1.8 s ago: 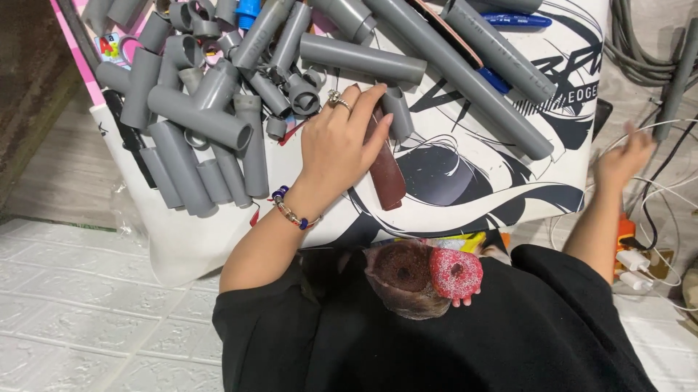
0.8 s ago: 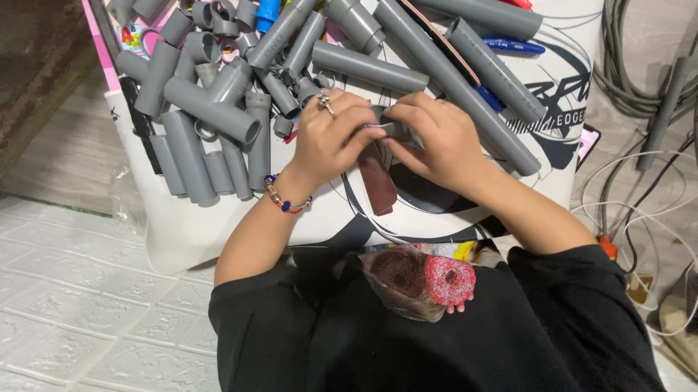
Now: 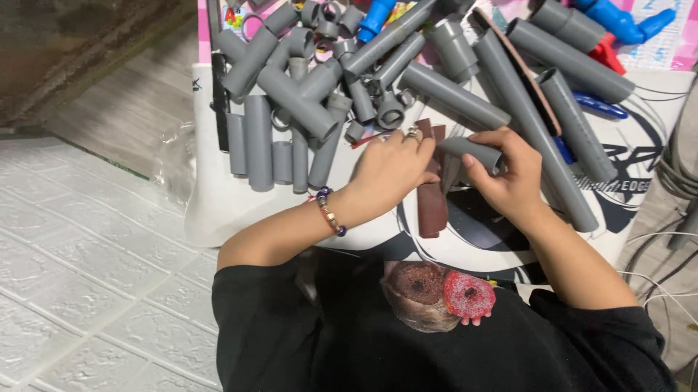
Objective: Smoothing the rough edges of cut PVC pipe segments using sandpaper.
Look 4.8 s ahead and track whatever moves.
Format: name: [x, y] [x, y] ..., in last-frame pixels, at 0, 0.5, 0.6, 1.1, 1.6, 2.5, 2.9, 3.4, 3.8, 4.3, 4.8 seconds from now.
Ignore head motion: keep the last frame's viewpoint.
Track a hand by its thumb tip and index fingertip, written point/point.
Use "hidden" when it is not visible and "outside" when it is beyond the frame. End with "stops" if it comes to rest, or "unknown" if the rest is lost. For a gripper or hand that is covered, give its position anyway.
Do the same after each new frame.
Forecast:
short grey PVC pipe with an angled cut end: [471, 152] [467, 164] [467, 145] [463, 166] [492, 163] [470, 181] [469, 160] [470, 152] [472, 163] [472, 151] [471, 167]
left hand: [430, 181]/[421, 148] [442, 178]/[422, 148] [441, 179]/[422, 150] [436, 180]/[421, 148] [448, 179]/[428, 148] [425, 144]/[428, 176] [435, 177]/[436, 118] stops
right hand: [463, 155]/[469, 137] [458, 156]/[469, 151] [460, 143]/[470, 134] [451, 166]/[465, 157] [513, 155]/[504, 147] [453, 182]/[461, 155] [460, 163]/[464, 140] [469, 159]/[469, 129] [471, 172]/[468, 144] [471, 159]/[467, 130] [467, 177]/[459, 148]

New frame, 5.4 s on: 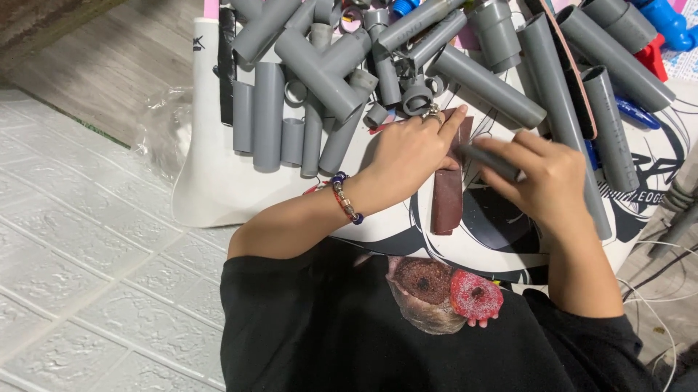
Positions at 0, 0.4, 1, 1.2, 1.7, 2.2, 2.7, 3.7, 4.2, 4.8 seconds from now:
short grey PVC pipe with an angled cut end: [492, 162] [488, 150] [476, 159] [477, 165] [492, 159] [487, 161] [505, 167] [510, 156] [513, 161] [518, 165]
left hand: [453, 163]/[457, 102] [452, 163]/[457, 103] [447, 169]/[458, 108] [446, 169]/[457, 111] [452, 165]/[457, 105] [450, 170]/[458, 110] [490, 174]/[506, 120] [478, 184]/[503, 146] [481, 187]/[508, 149] [482, 193]/[509, 159]
right hand: [487, 165]/[483, 138] [482, 155]/[476, 127] [472, 161]/[463, 141] [470, 167]/[466, 146] [491, 166]/[484, 138] [481, 166]/[476, 144] [494, 171]/[492, 143] unknown

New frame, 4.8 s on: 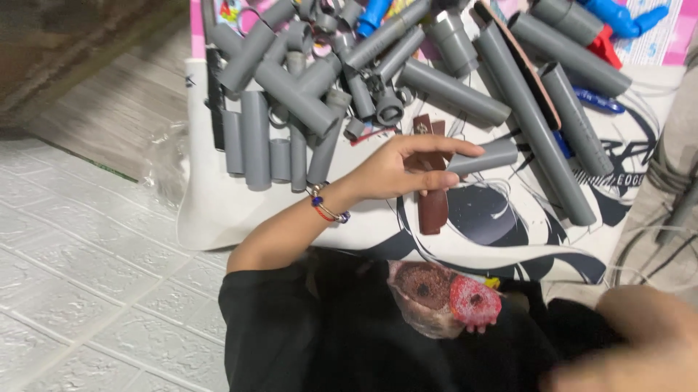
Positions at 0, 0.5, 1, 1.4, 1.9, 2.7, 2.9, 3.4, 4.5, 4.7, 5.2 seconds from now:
short grey PVC pipe with an angled cut end: [483, 157] [472, 162] [457, 153] [465, 165] [466, 150] [487, 142] [487, 142] [473, 145] [484, 149] [489, 143] [480, 150]
left hand: [454, 185]/[475, 152] [443, 141]/[467, 137] [431, 170]/[440, 109] [435, 173]/[438, 112] [453, 152]/[467, 119] [446, 129]/[449, 104] [428, 122]/[452, 110] [467, 184]/[479, 112] [452, 189]/[470, 123] [452, 192]/[471, 120] [453, 195]/[472, 123]
right hand: [598, 347]/[571, 338] [458, 172]/[463, 145] [452, 159]/[446, 140] [464, 170]/[453, 150] [460, 159]/[485, 132] [472, 147]/[494, 122] [474, 148]/[491, 122] [466, 166]/[482, 135] [475, 160]/[495, 137] [481, 155]/[502, 132] [469, 160]/[492, 130]

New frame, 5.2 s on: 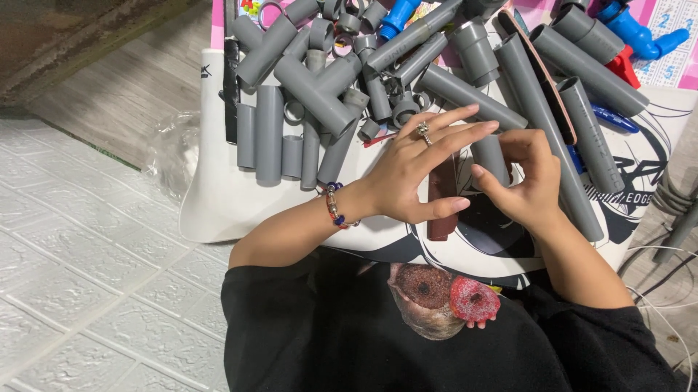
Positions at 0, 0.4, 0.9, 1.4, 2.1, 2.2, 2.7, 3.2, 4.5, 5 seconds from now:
short grey PVC pipe with an angled cut end: [490, 160] [485, 163] [484, 165] [484, 158] [483, 165] [478, 156] [481, 147] [478, 160] [478, 158] [477, 166]
left hand: [463, 204]/[486, 135] [462, 210]/[488, 140] [445, 167]/[448, 128] stops
right hand: [478, 170]/[502, 141] [470, 173]/[493, 142] [484, 173]/[487, 142] [475, 164]/[479, 144] [479, 169]/[472, 143] [475, 161]/[469, 134] [482, 165]/[463, 142] [485, 170]/[466, 147] [482, 174]/[460, 153] [484, 174]/[468, 152]

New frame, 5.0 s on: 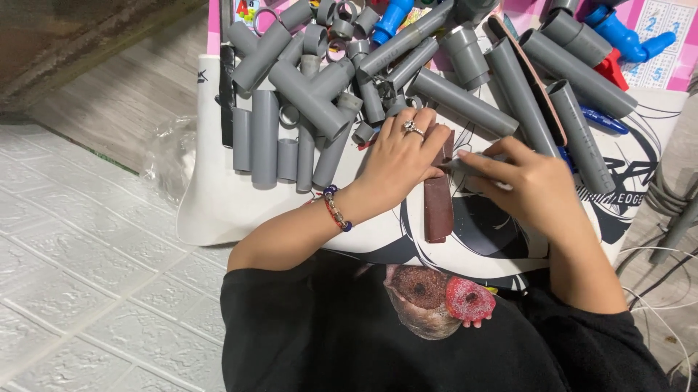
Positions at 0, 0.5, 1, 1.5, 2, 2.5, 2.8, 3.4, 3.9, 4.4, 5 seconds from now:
short grey PVC pipe with an angled cut end: [471, 168] [462, 179] [464, 183] [449, 177] [454, 176] [453, 176] [447, 177] [450, 180] [457, 177] [474, 192] [470, 184]
left hand: [438, 172]/[442, 131] [430, 165]/[442, 132] [428, 165]/[441, 135] [423, 164]/[439, 134] [429, 162]/[441, 136] [427, 167]/[439, 136] [425, 164]/[439, 136] [427, 166]/[440, 137] [426, 167]/[439, 138] [431, 167]/[442, 136] [440, 164]/[456, 144]
right hand: [478, 176]/[462, 155] [454, 181]/[441, 164] [451, 182]/[443, 165] [445, 182]/[437, 163] [444, 182]/[439, 161] [446, 180]/[440, 162] [441, 179]/[433, 160] [444, 183]/[435, 162] [451, 184]/[441, 163] [466, 195]/[446, 173] [465, 187]/[447, 164]

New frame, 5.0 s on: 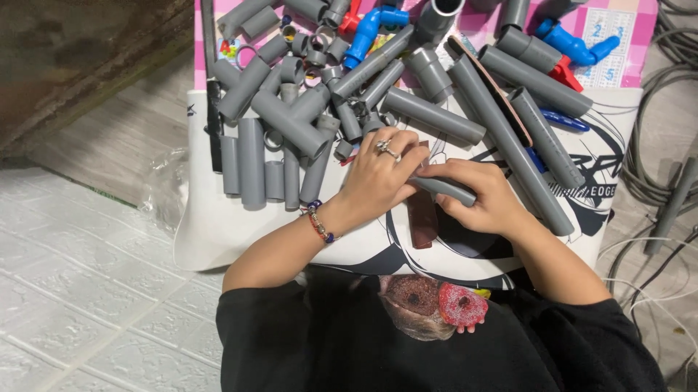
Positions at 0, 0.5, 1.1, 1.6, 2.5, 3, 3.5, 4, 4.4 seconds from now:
short grey PVC pipe with an angled cut end: [443, 188] [447, 186] [446, 182] [442, 186] [438, 201] [435, 205] [440, 201] [441, 206] [432, 240]
left hand: [418, 172]/[427, 153] [421, 163]/[428, 153] [420, 154]/[420, 151] [419, 152]/[417, 149] [415, 153]/[418, 153] [411, 152]/[416, 153] [413, 153]/[418, 154] [417, 166]/[423, 164] [428, 170]/[425, 165]
right hand: [439, 192]/[421, 172] [446, 190]/[426, 171] [443, 189]/[434, 149] [439, 195]/[431, 152] [432, 208]/[415, 182] [429, 210]/[412, 186] [435, 207]/[418, 180] [436, 212]/[416, 188] [429, 241]/[402, 226]

